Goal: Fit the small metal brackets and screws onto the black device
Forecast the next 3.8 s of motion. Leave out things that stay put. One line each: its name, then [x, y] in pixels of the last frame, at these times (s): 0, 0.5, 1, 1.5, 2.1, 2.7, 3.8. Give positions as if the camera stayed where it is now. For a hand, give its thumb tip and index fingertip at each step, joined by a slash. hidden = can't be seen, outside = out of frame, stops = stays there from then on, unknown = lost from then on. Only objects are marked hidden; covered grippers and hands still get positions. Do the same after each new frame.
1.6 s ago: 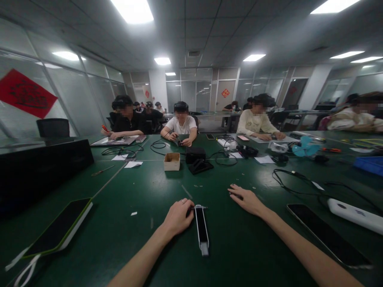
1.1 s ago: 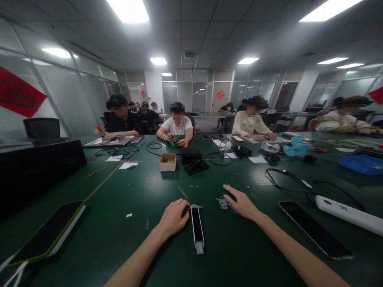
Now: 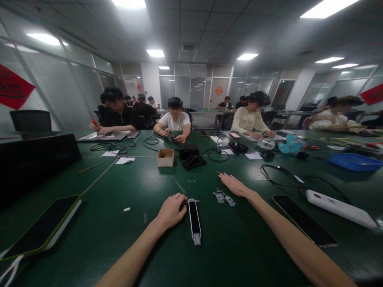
right hand: [222, 180]/[219, 176] [248, 173]/[259, 173] [241, 177]/[251, 176] [229, 173]/[225, 167] [229, 188]/[219, 182] [230, 189]/[226, 188] [223, 190]/[223, 192]

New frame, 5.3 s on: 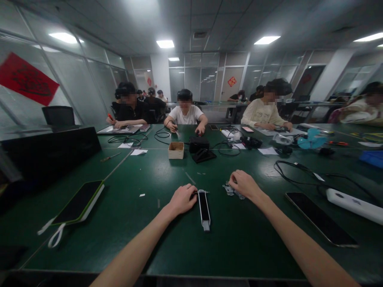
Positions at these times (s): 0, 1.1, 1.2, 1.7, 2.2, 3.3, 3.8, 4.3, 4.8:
right hand: [230, 180]/[231, 182] [211, 193]/[210, 193] [211, 193]/[210, 193] [211, 193]/[210, 192] [212, 193]/[208, 189] [213, 190]/[213, 192] [211, 192]/[208, 192] stops

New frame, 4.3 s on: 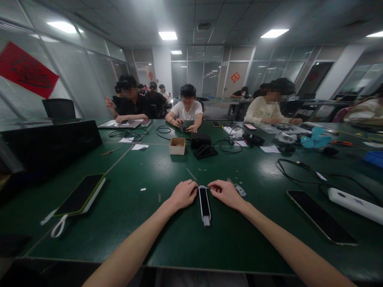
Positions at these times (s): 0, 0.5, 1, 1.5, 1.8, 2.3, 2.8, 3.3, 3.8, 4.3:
black device with silver frame: [204, 204] [204, 204] [204, 204] [204, 204] [204, 204] [203, 204] [201, 204] [198, 204] [191, 204] [190, 204]
right hand: [212, 190]/[208, 187] [210, 190]/[209, 188] [209, 190]/[209, 188] [209, 190]/[208, 189] [210, 190]/[208, 188] [209, 190]/[209, 189] [209, 191]/[208, 190] [211, 192]/[208, 194] [208, 197]/[207, 198] [208, 198]/[207, 199]

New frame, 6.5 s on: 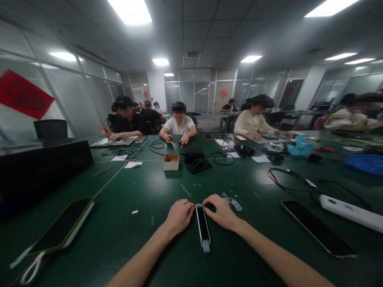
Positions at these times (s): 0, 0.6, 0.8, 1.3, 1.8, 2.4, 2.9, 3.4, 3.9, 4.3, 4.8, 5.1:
left hand: [193, 207]/[195, 209] [194, 208]/[196, 209] [194, 208]/[196, 208] [194, 208]/[196, 206] [194, 208]/[197, 203] [199, 213]/[200, 212] [200, 213]/[203, 210] [200, 211]/[202, 209] [192, 209]/[193, 208] [191, 210]/[192, 209] [193, 209]/[195, 208] [194, 208]/[196, 208]
right hand: [205, 208]/[203, 207] [211, 200]/[209, 198] [226, 191]/[225, 191] [228, 194]/[226, 195] [214, 198]/[211, 198] [203, 210]/[199, 209] [202, 208]/[201, 210] [203, 208]/[201, 210] [207, 204]/[204, 203] [207, 208]/[204, 208] stops

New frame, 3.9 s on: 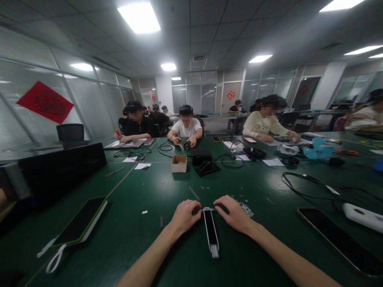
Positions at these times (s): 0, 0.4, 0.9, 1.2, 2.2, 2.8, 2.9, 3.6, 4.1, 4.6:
right hand: [216, 207]/[213, 206] [216, 211]/[213, 211] [216, 211]/[213, 211] [217, 211]/[213, 211] [245, 196]/[243, 197] [243, 201]/[242, 202] [243, 201]/[243, 203] [241, 200]/[244, 204] [220, 212]/[218, 210] [218, 213]/[216, 211]

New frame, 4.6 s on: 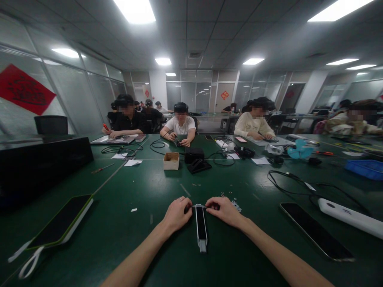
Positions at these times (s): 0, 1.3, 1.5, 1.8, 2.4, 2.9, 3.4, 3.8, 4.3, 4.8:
left hand: [191, 208]/[192, 208] [190, 208]/[192, 210] [191, 208]/[192, 209] [190, 208]/[192, 209] [191, 207]/[192, 208] [190, 207]/[192, 206] [196, 208]/[197, 206] [198, 211]/[200, 210] [198, 212]/[200, 209] [194, 208]/[197, 206]
right hand: [207, 210]/[205, 208] [207, 209]/[204, 204] [221, 195]/[217, 192] [231, 192]/[230, 193] [228, 196]/[228, 197] [229, 195]/[230, 199] [211, 200]/[208, 202] [203, 208]/[201, 209] [203, 209]/[200, 209] [205, 206]/[202, 205]

